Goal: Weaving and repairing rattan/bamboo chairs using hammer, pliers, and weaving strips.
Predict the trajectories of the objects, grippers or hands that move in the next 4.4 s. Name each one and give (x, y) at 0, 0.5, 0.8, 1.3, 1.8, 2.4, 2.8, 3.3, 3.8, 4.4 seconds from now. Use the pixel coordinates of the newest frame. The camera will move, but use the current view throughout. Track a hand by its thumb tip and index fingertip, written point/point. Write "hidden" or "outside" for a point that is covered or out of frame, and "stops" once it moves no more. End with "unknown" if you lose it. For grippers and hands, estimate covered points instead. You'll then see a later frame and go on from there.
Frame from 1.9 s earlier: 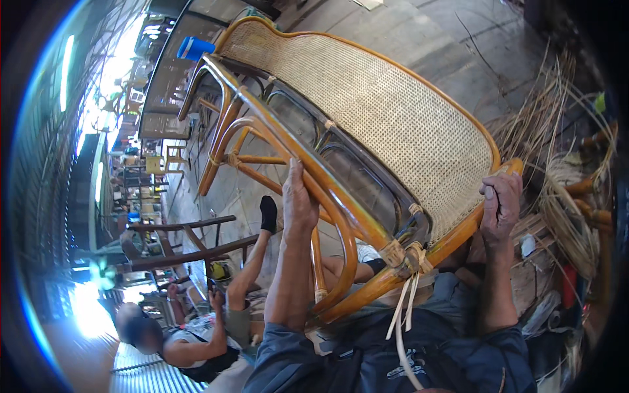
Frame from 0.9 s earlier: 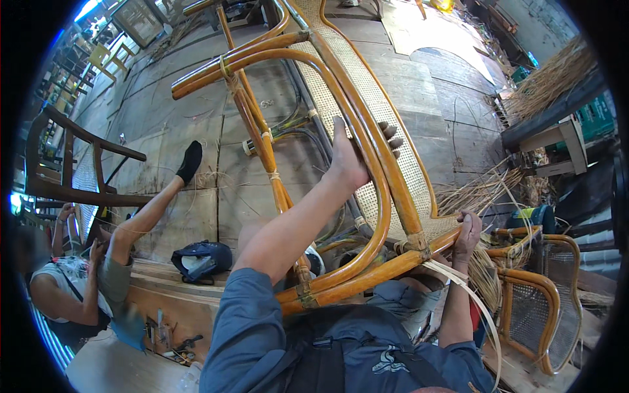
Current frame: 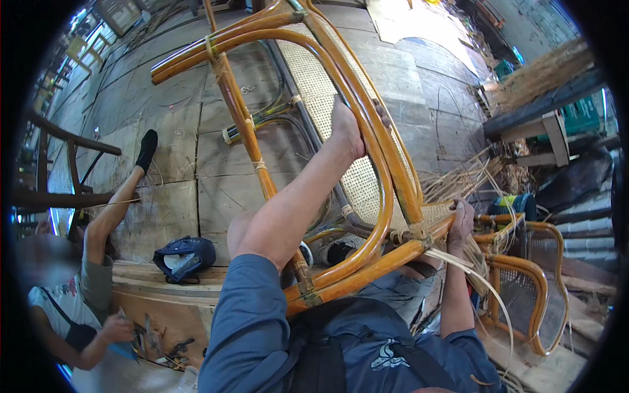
rattan bench with woven cane back: (319, 123) (330, 125) (324, 130) (335, 120) (346, 121) (360, 141) (372, 152) (401, 180) (401, 189) (407, 190)
thin glue applicator stick: hidden hidden hidden hidden hidden hidden hidden (451, 278) (432, 282) (441, 275)
left hand: (344, 92)/(371, 106) (352, 93)/(373, 104) (330, 80)/(367, 90) (361, 84)/(369, 101) (350, 100)/(355, 105) (363, 212)/(347, 218) (353, 236)/(330, 232) (369, 256)/(369, 234) (374, 253)/(366, 231) (380, 258)/(372, 233)
right hand: (462, 205)/(455, 202) (460, 204)/(454, 200) (462, 203)/(456, 199) (459, 206)/(453, 202) (455, 201)/(452, 196) (450, 197)/(448, 193) (455, 195)/(452, 190) (468, 275)/(466, 271) (433, 295)/(437, 293) (444, 284)/(444, 282)

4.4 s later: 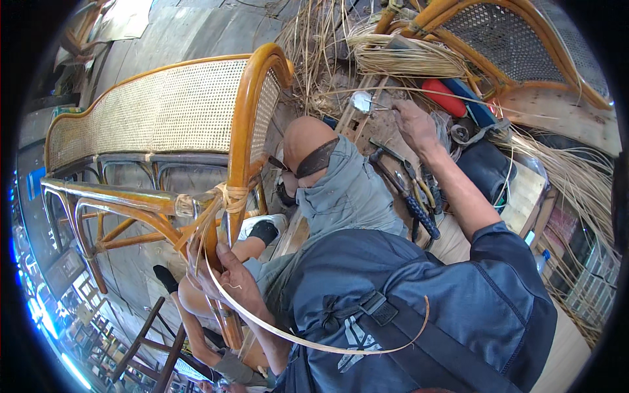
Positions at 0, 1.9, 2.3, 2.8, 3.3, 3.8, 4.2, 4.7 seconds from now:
rattan bench with woven cane back: (172, 177) (157, 187) stops
bunch of pale rattan binding strips: (280, 334) (261, 289) (264, 290) (267, 291) (270, 292) (262, 292) (260, 297) (274, 312)
thin glue applicator stick: (383, 106) (221, 181) (223, 181) (223, 176) (219, 175) (215, 171) (208, 181) (322, 64)
left hand: (218, 247)/(188, 246) (286, 241)/(259, 223) unknown
right hand: (396, 113)/(395, 109) (227, 152)/(215, 156) (225, 152)/(214, 155) (232, 147)/(218, 154) (223, 146)/(212, 153) (232, 146)/(214, 151) (219, 153)/(204, 159) (345, 66)/(339, 62)

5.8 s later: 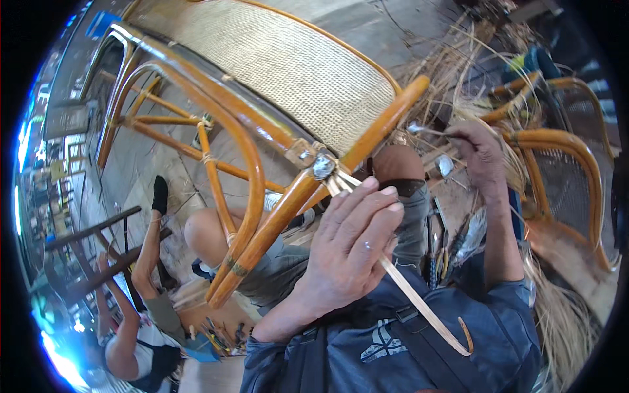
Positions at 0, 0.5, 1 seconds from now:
thin glue applicator stick: (434, 132) (330, 136) (338, 142)
right hand: (454, 142)/(449, 133) (358, 128)/(348, 123) (363, 130)/(352, 126)

